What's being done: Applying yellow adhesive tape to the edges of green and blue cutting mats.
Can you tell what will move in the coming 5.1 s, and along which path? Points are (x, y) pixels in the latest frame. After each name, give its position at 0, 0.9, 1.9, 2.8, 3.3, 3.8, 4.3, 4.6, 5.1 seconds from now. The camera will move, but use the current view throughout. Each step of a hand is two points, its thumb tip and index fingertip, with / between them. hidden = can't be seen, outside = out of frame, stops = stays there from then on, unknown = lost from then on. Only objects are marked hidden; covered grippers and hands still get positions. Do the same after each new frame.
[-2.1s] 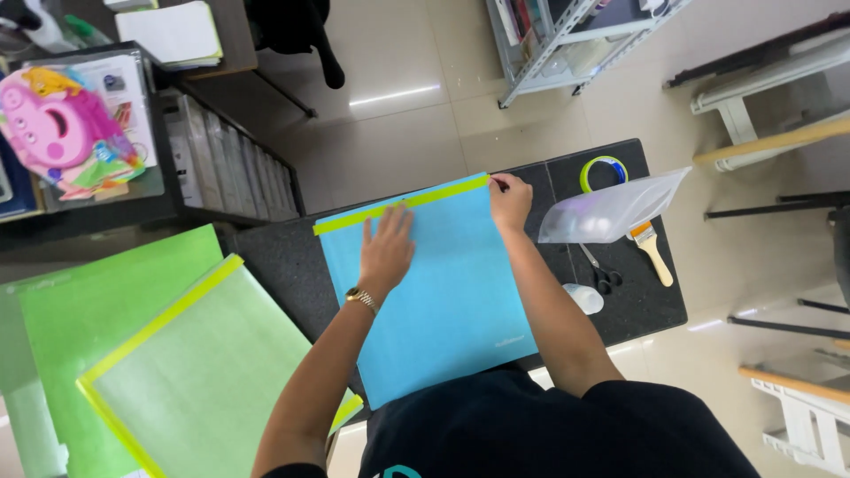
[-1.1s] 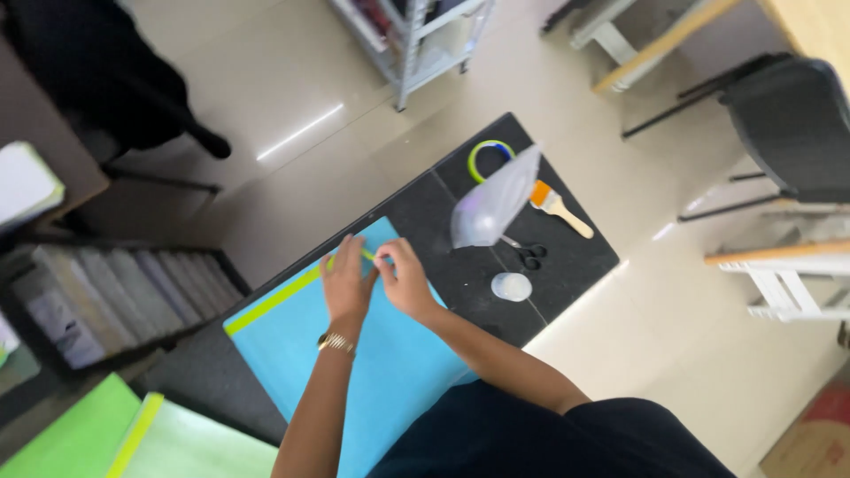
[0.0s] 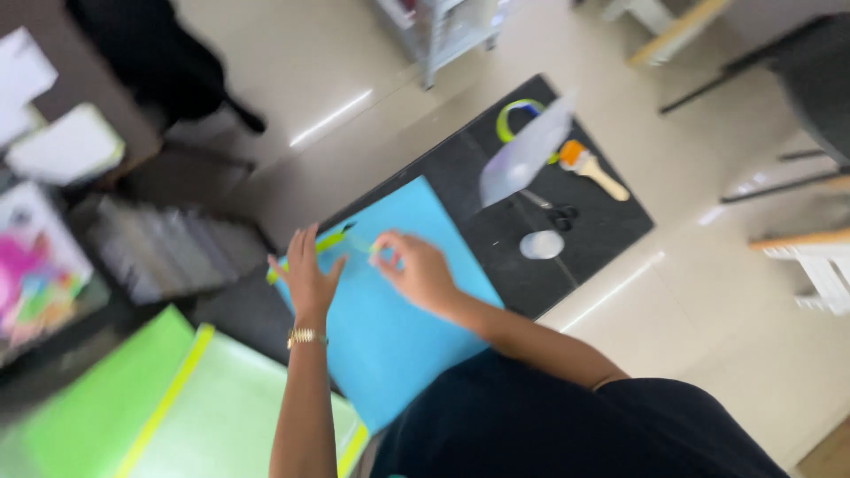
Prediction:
yellow tape strip: (332, 239) (309, 280) (317, 314) (318, 344) (310, 341) (313, 357) (381, 359) (337, 413) outside
left hand: (343, 261)/(315, 227) (316, 274)/(270, 260) (309, 274)/(273, 253) (316, 274)/(284, 266) (322, 271)/(290, 279) (325, 280)/(286, 280) (336, 457)/(337, 433) outside outside
right hand: (378, 260)/(377, 248) (356, 288)/(360, 290) (359, 366)/(364, 371) (346, 396)/(343, 412) (326, 398)/(324, 413) (328, 432)/(328, 448) (419, 283)/(431, 279) (309, 324)/(314, 320) (325, 413)/(329, 412)

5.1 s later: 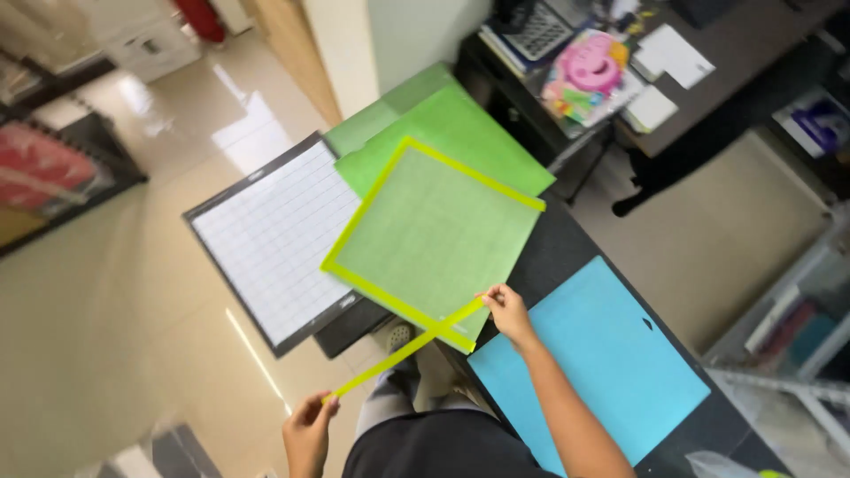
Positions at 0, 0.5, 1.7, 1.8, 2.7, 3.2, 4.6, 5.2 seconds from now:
yellow tape strip: (409, 348) (371, 344) (450, 297) (450, 296) (455, 295) stops
green cutting mat with yellow taped edges: (436, 242) (408, 233) stops
left hand: (334, 399)/(332, 394) (316, 400)/(316, 395) (382, 345)/(377, 344) (384, 345)/(379, 345) (385, 339)/(382, 341) stops
right hand: (484, 296)/(489, 300) (431, 306)/(435, 309) (515, 250)/(520, 247) stops

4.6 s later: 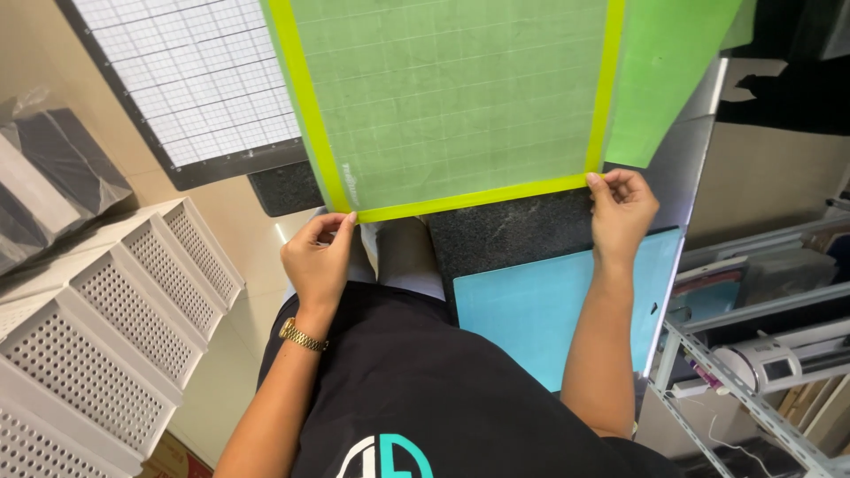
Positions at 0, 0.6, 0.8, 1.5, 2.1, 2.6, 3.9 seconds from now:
yellow tape strip: (471, 199) (475, 199) (476, 198) (483, 199) (491, 203) (540, 200) (513, 203)
green cutting mat with yellow taped edges: (454, 82) (454, 82) (454, 82) (456, 53) (470, 74) (509, 88) (492, 71)
left hand: (351, 217)/(348, 220) (352, 218)/(349, 220) (353, 217)/(348, 220) (358, 223)/(357, 221) (335, 231)/(331, 228) (384, 268)/(438, 233) (405, 218)/(455, 223)
right hand: (590, 175)/(601, 180) (590, 173)/(599, 178) (589, 174)/(599, 179) (537, 208)/(538, 213) (360, 237)/(352, 235) (407, 245)/(402, 253) (418, 241)/(403, 244)

